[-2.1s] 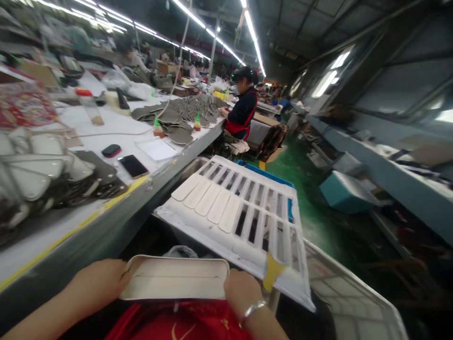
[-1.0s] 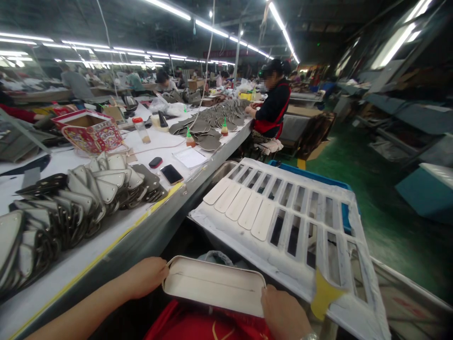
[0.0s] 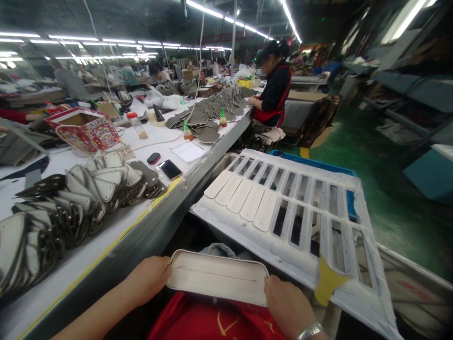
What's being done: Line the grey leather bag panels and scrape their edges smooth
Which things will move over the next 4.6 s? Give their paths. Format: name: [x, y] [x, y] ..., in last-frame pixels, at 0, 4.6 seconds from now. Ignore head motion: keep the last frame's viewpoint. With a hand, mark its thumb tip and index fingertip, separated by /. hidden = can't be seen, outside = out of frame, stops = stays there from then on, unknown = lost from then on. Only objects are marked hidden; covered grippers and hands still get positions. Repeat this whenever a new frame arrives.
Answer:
grey leather bag panel with white lining: [218, 278] [214, 286]
left hand: [172, 263]/[168, 277] [228, 269]/[237, 272]
right hand: [269, 283]/[269, 292] [251, 267]/[248, 270]

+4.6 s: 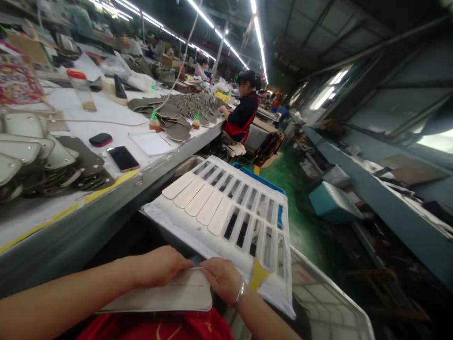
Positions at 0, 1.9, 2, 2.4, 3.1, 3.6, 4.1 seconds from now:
grey leather bag panel with white lining: [161, 294] [155, 289] [156, 289] [163, 282] [154, 288] [154, 286] [152, 284]
right hand: [203, 269]/[199, 273] [131, 259]/[124, 262] [136, 259]/[127, 263] [185, 264]/[176, 261] [208, 312]/[202, 315] [206, 303]/[214, 301] unknown

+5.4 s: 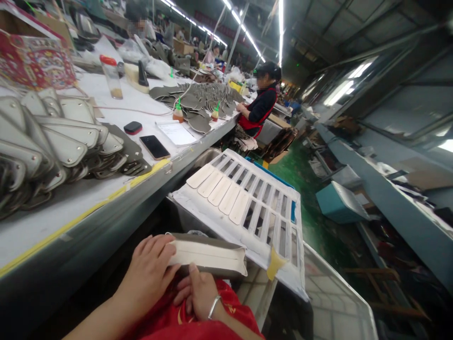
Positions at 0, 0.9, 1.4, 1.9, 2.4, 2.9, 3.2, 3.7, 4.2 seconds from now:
grey leather bag panel with white lining: [198, 256] [206, 258] [209, 256] [212, 254] [223, 255] [225, 246] [226, 245] [221, 250] [221, 252]
yellow plastic scraper: [275, 263] [275, 263] [273, 265] [261, 273] [245, 283] [238, 265] [244, 278] [237, 275] [238, 285]
left hand: [176, 261]/[176, 257] [160, 261]/[169, 231] unknown
right hand: [192, 257]/[179, 289] [173, 263]/[162, 304] [284, 274]/[287, 278] unknown

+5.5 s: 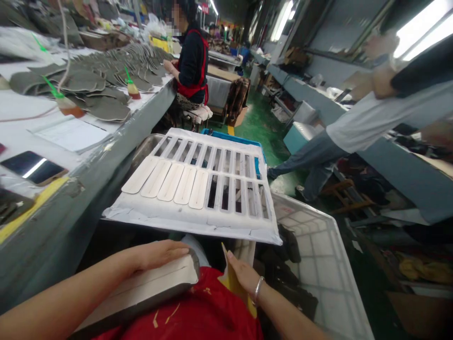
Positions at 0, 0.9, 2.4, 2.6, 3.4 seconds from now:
grey leather bag panel with white lining: [138, 291] [119, 301] [117, 272] [114, 282] [109, 300]
yellow plastic scraper: [224, 271] [210, 292] hidden hidden [210, 294]
left hand: [189, 250]/[195, 253] [183, 287]/[187, 249] [171, 261]/[184, 240] [183, 277]/[186, 244] [176, 295]/[181, 252]

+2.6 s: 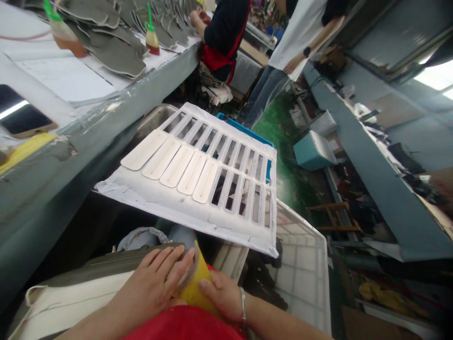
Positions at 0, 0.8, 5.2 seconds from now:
grey leather bag panel with white lining: [103, 293] [94, 314] [94, 314]
left hand: [184, 293]/[193, 255] [174, 313]/[185, 261] [171, 336]/[177, 276]

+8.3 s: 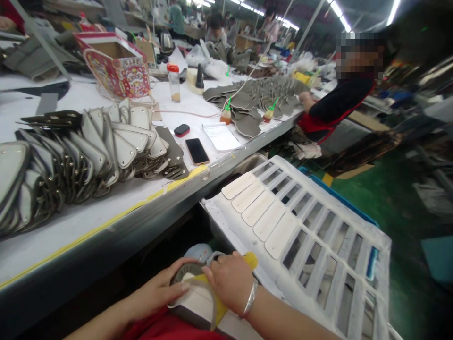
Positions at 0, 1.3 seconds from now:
grey leather bag panel with white lining: [211, 310] outside
yellow plastic scraper: [218, 295] outside
left hand: [189, 277]/[198, 262] [163, 272]/[192, 272]
right hand: [202, 268]/[211, 272] outside

